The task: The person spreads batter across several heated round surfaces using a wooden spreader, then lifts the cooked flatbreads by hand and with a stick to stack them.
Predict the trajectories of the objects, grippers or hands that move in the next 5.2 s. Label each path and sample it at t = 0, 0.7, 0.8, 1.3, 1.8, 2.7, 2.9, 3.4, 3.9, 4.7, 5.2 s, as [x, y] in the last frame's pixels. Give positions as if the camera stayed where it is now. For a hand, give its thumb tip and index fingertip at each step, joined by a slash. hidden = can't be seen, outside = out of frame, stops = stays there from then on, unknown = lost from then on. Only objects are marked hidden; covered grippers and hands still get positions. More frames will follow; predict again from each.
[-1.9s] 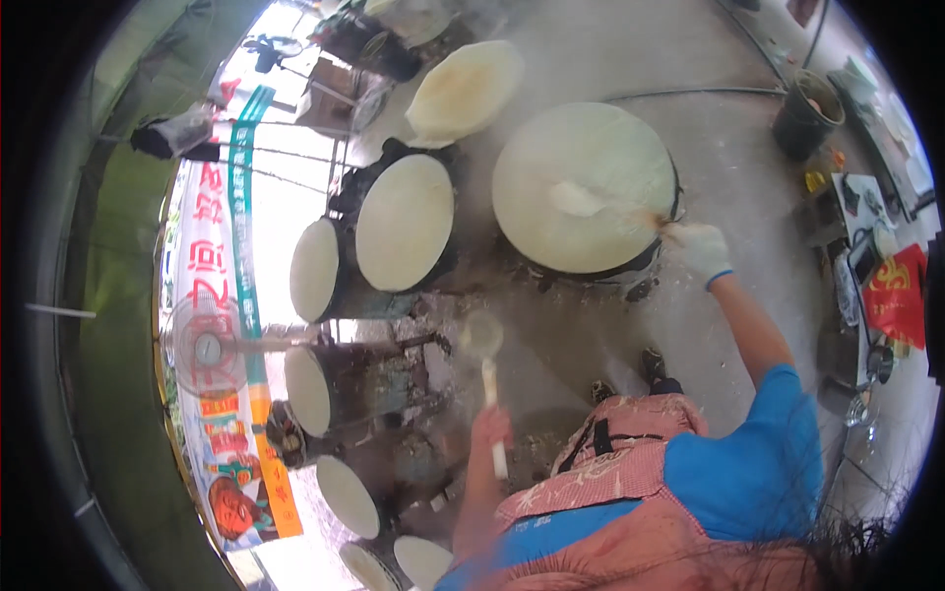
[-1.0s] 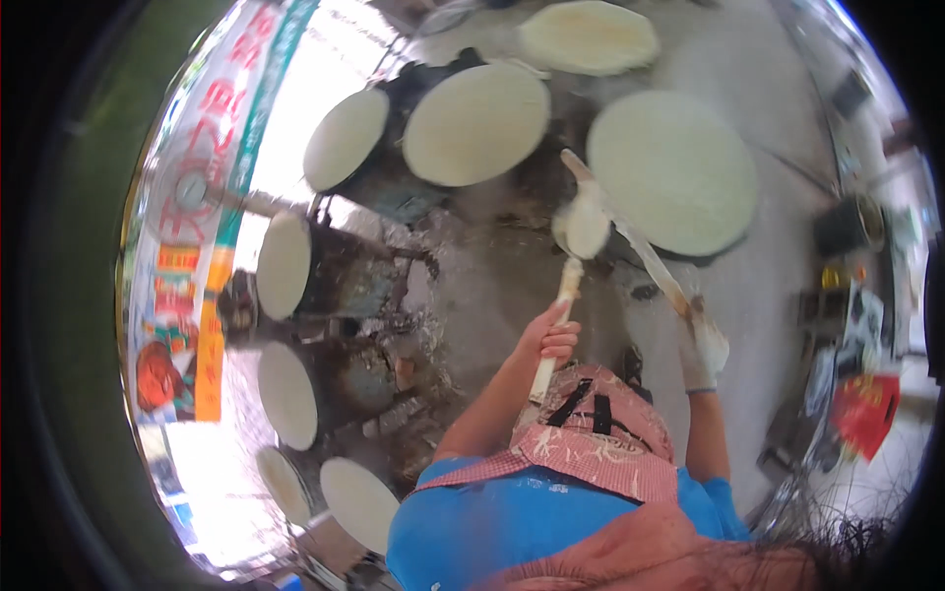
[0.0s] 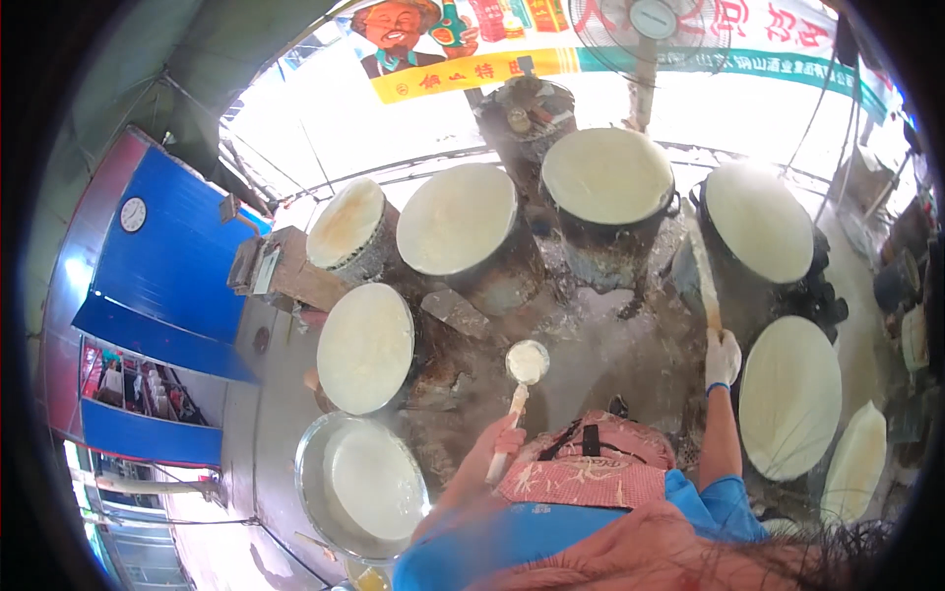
ladle with wooden handle: [520, 394] [502, 358] [495, 357] [498, 351] [476, 336] [471, 377] [480, 398] [454, 401] [432, 388] [420, 409] [395, 436]
long flat wooden spreader: [703, 269] [609, 180] [604, 188] [503, 125] [548, 223] [442, 298] [430, 281] [420, 57] [397, 106] [376, 161] [335, 233]
thin round flatbread: [456, 219] [456, 219] [456, 219] [456, 219] [456, 219] [450, 218] [448, 221] [460, 131] [444, 116] [357, 224] [345, 221]
left hand: [514, 415]/[523, 416] [495, 388]/[509, 378] [492, 388]/[506, 377] [504, 373]/[512, 369] [481, 359]/[488, 346] [478, 396]/[479, 389] [491, 416]/[493, 405] [464, 417]/[471, 426] [451, 405]/[446, 389] [435, 418]/[433, 405] [412, 446]/[408, 430]
right hand: [712, 332]/[720, 334] [635, 248]/[634, 246] [619, 243]/[618, 241] [517, 181]/[519, 184] [589, 248]/[596, 243] [482, 265]/[479, 256] [471, 240]/[470, 235] [483, 91]/[490, 87] [375, 96]/[381, 93] [390, 195]/[394, 200] [367, 229]/[369, 229]

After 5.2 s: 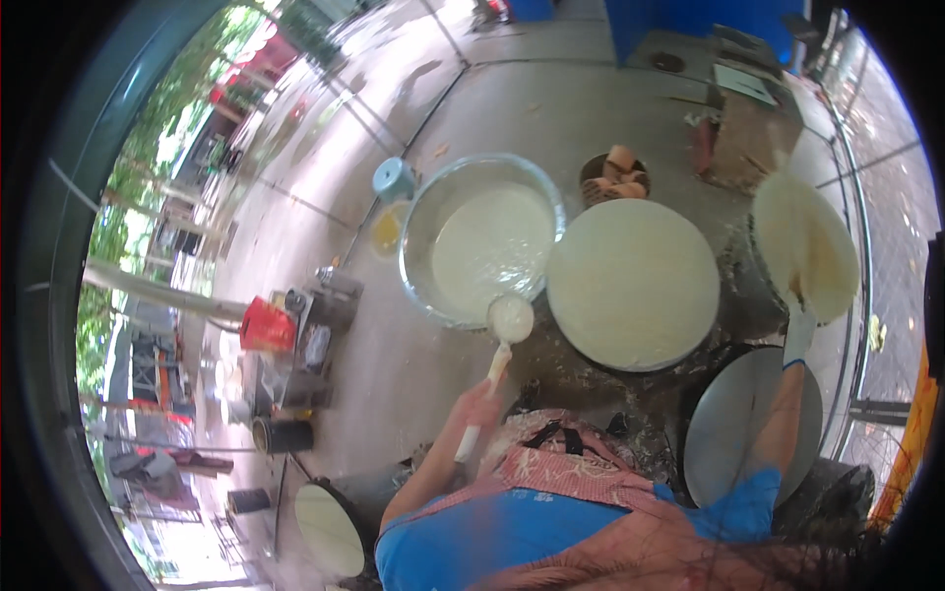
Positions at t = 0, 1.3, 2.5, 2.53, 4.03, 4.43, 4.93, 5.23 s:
ladle with wooden handle: [499, 358] [259, 161] [772, 447] [776, 447] [685, 360] [679, 354] [639, 373] [590, 372]
long flat wooden spreader: [796, 236] [410, 137] [732, 548] [739, 538] [765, 448] [766, 476] [775, 435] [794, 440]
left hand: [482, 383]/[504, 374] [271, 206]/[278, 180] [725, 463]/[738, 457] [738, 466]/[753, 457] [636, 369]/[666, 352] [630, 372]/[655, 350] [592, 405]/[614, 374] [552, 401]/[572, 373]
right hand: [793, 294]/[793, 291] [465, 241]/[480, 224] [636, 590]/outside [649, 580]/[658, 582] [729, 492]/[731, 485] [736, 505]/[739, 498] [745, 493]/[740, 493] [764, 490]/[759, 491]

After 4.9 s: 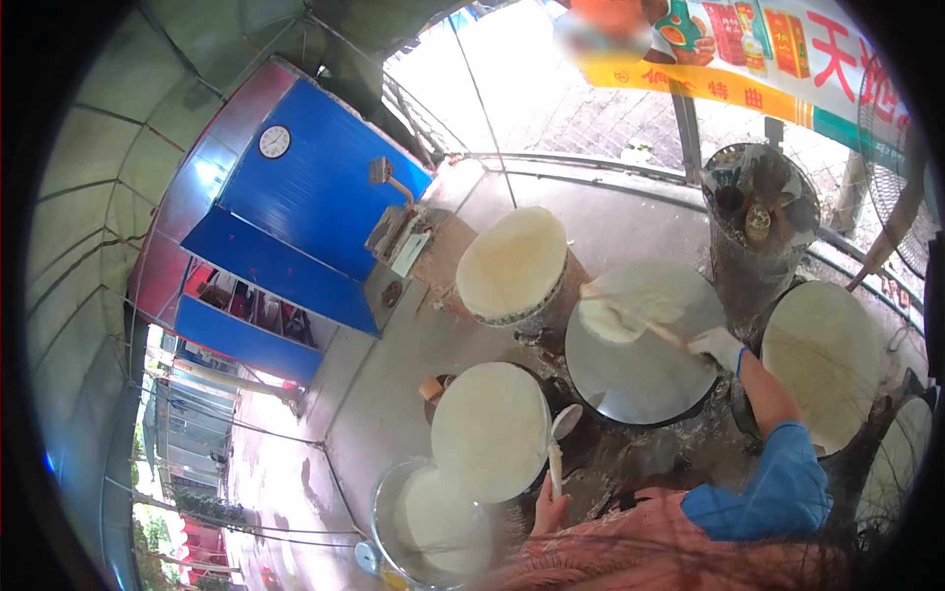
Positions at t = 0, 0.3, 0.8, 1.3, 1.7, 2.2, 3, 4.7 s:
ladle with wooden handle: [555, 452] [557, 488] [555, 510] [557, 519] [553, 530] [542, 534] [519, 535] [544, 518]
long flat wooden spreader: [642, 321] [648, 298] [607, 330] [616, 355] [608, 355] [713, 414] [697, 408] [679, 386]
left hand: [566, 498]/[550, 472] [568, 526]/[553, 502] [569, 545]/[553, 525] [573, 556]/[556, 535] [567, 566]/[552, 545] [538, 572]/[535, 547] [514, 574]/[512, 585] [535, 551]/[526, 561]
right hand: [696, 349]/[697, 354] [695, 326]/[697, 331] [679, 326]/[680, 328] [689, 332]/[690, 333] [680, 333]/[680, 334] [728, 477]/[731, 464] [695, 446]/[698, 442] [692, 423]/[694, 415]

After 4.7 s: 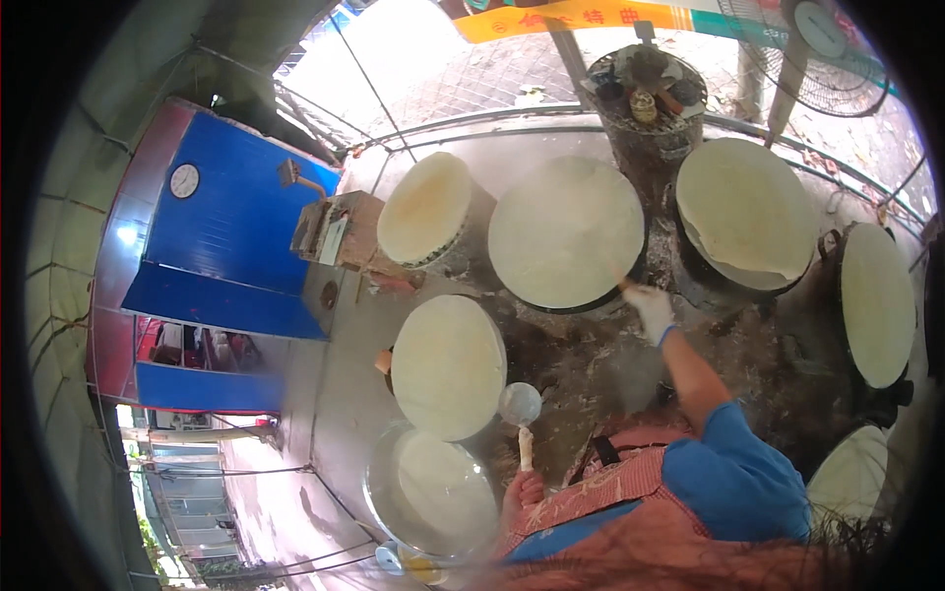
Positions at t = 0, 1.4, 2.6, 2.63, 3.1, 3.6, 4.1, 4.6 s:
ladle with wooden handle: [524, 433] [530, 361] [591, 399] [592, 400] [568, 428] [556, 461] [590, 445] [549, 486]
long flat wooden spreader: [608, 263] [581, 314] [725, 151] [712, 125] [654, 29] [676, 172] [632, 230] [543, 119]
thin round flatbread: [744, 211] [744, 211] [751, 172] [755, 161] [753, 100] [736, 209] [740, 206] [699, 177]
left hand: [529, 471]/[524, 484] [530, 383]/[537, 388] [591, 430]/[604, 422] [591, 430]/[602, 428] [573, 456]/[573, 469] [558, 484]/[554, 504] [585, 480]/[588, 498] [556, 503]/[559, 511]
right hand: [634, 293]/[635, 287] [646, 363]/[651, 351] [796, 173]/[791, 162] [801, 157]/[796, 147] [733, 55]/[734, 48] [736, 246]/[747, 244] [699, 250]/[701, 237] [640, 95]/[646, 86]

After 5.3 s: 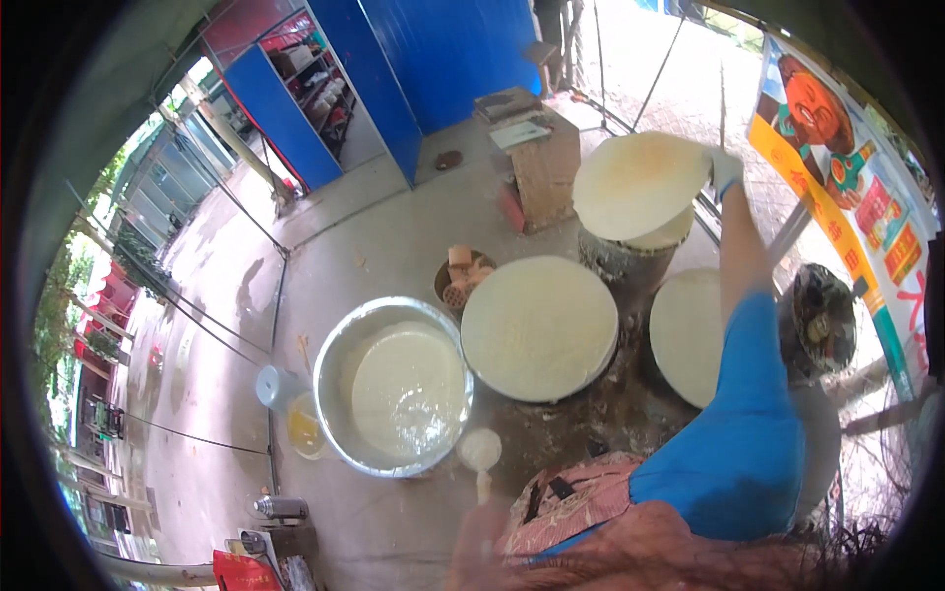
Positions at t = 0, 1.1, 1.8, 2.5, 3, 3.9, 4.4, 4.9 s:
ladle with wooden handle: [483, 479] [482, 462] [470, 501] [422, 501] [429, 481] [484, 427] [427, 431] [399, 447]
long flat wooden spreader: [722, 111] [662, 316] [567, 418] [461, 366] [502, 182] [721, 195] [582, 228] [422, 408]
thin round flatbread: [641, 183] [639, 205] [639, 205] [639, 205] [639, 205] hidden hidden hidden
thin round flatbread: [539, 328] [539, 328] [539, 328] [540, 325] [561, 258] [646, 214] [639, 205] [639, 205]
left hand: [492, 490]/[493, 496] [472, 498]/[482, 487] [470, 523]/[479, 515] [423, 528]/[417, 539] [426, 500]/[430, 508] [491, 445]/[501, 443] [438, 463]/[445, 473] [408, 437]/[408, 432]
right hand: [712, 151]/[709, 161] [685, 371]/[693, 368] [615, 458]/[626, 447] [521, 379]/[525, 364] [574, 233]/[580, 218] [693, 234]/[696, 238] [631, 251]/[633, 250] [461, 397]/[476, 389]

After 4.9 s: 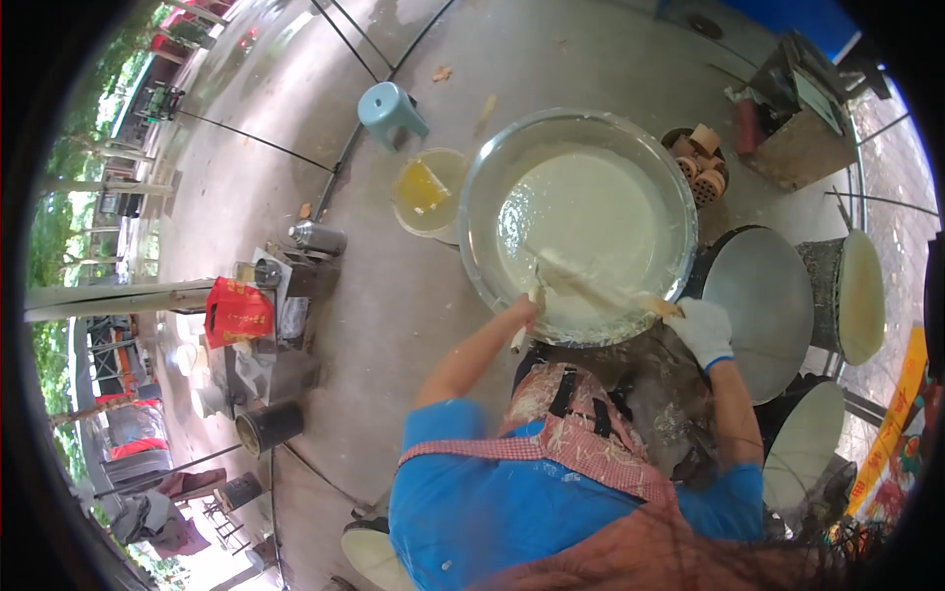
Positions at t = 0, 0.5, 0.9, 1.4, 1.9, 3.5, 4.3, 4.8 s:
ladle with wooden handle: [534, 293] [544, 215] [519, 203] [596, 308] [780, 311] [653, 287] [579, 317] [552, 327]
long flat wooden spreader: [608, 288] [646, 290] [627, 252] [644, 367] [784, 406] [792, 361] [759, 310] [744, 347]
left hand: [555, 291]/[555, 281] [538, 254]/[536, 231] [499, 255]/[496, 233] [593, 317]/[578, 325] [761, 331]/[763, 318] [605, 322]/[624, 291] [560, 368]/[554, 336] [546, 381]/[535, 346]
right hand: [663, 322]/[676, 322] [664, 361]/[678, 348] [659, 351]/[663, 337] [655, 432]/[661, 423] [742, 469]/[751, 465] [765, 386]/[762, 376] [759, 368]/[755, 367] [761, 387]/[759, 385]

